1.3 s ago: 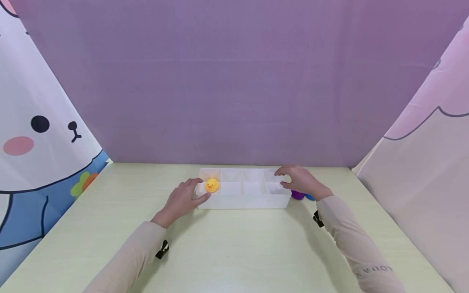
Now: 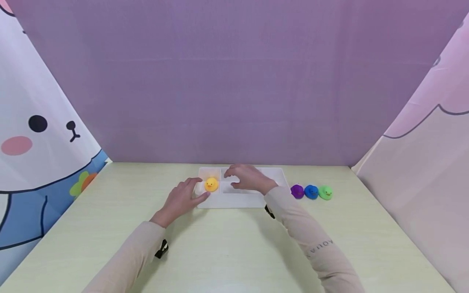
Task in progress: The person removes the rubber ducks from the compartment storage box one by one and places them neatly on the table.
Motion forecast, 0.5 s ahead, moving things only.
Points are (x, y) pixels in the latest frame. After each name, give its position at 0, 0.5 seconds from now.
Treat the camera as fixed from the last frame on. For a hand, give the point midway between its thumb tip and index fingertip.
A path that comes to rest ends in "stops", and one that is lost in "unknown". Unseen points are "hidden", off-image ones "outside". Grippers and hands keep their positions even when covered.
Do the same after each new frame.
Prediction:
right hand: (227, 183) (216, 181)

